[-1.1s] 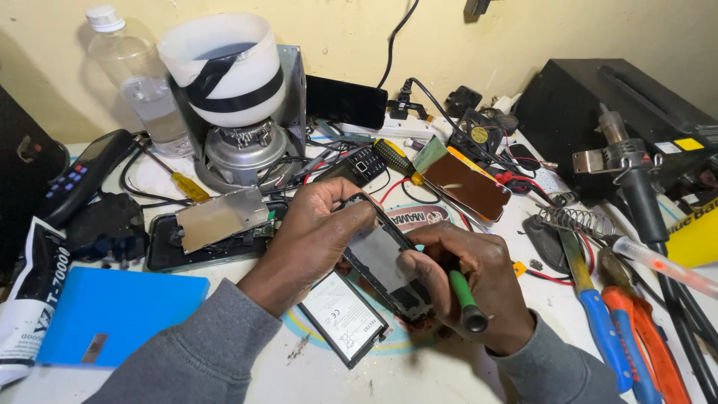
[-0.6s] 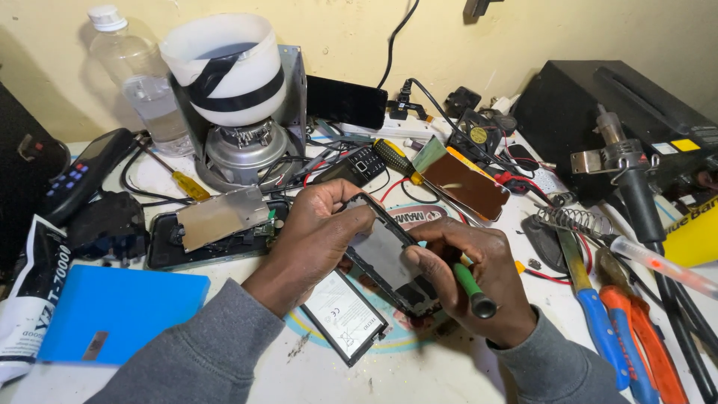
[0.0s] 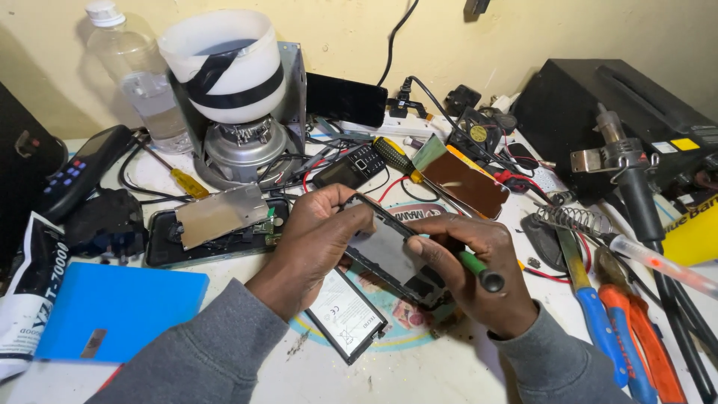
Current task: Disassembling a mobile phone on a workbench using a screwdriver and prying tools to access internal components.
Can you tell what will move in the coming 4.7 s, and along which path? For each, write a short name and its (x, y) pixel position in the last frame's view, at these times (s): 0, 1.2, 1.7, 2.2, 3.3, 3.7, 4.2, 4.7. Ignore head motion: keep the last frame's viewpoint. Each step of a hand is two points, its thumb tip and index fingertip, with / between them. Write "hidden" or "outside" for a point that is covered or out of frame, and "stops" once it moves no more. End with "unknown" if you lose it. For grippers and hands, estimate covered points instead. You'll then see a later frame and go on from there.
black phone frame with silver metal plate: (393, 254) (406, 254) (417, 244) (416, 253) (417, 257) (414, 253) (411, 239) (387, 228)
green-handled screwdriver: (466, 260) (471, 241) (483, 231) (482, 238) (486, 241) (487, 237) (492, 228) (484, 236)
left hand: (372, 221)/(368, 215) (360, 213)/(372, 209) (378, 218)/(382, 240) (380, 226)/(389, 221) (384, 221)/(396, 215) (384, 229)/(394, 223) (329, 176)/(346, 206) (382, 213)/(372, 197)
right hand: (413, 240)/(406, 231) (426, 220)/(422, 233) (438, 211)/(436, 219) (430, 218)/(427, 224) (433, 218)/(429, 227) (431, 217)/(429, 226) (441, 206)/(439, 220) (429, 216)/(427, 216)

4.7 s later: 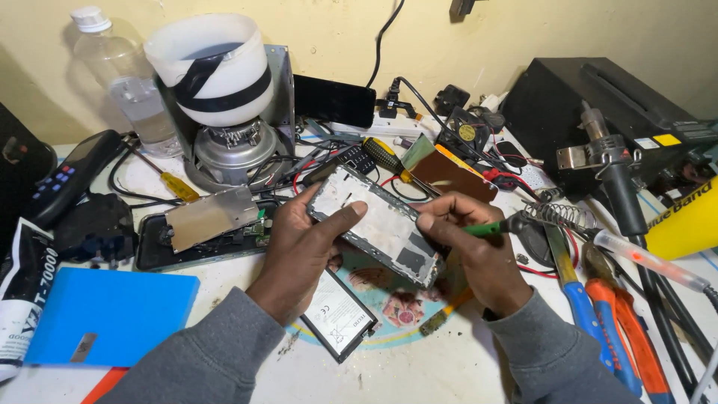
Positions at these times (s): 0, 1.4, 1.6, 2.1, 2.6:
black phone frame with silver metal plate: (376, 224) (373, 234) (366, 231) (374, 228) (337, 189)
green-handled screwdriver: (471, 230) (440, 249) (465, 228) (469, 226) (505, 211)
left hand: (370, 209)/(361, 194) (361, 195)/(375, 205) (340, 192)/(400, 223) (411, 253)/(408, 232) (364, 219)/(358, 189)
right hand: (417, 212)/(415, 212) (379, 240)/(385, 245) (431, 215)/(435, 228) (441, 199)/(439, 223) (459, 184)/(455, 197)

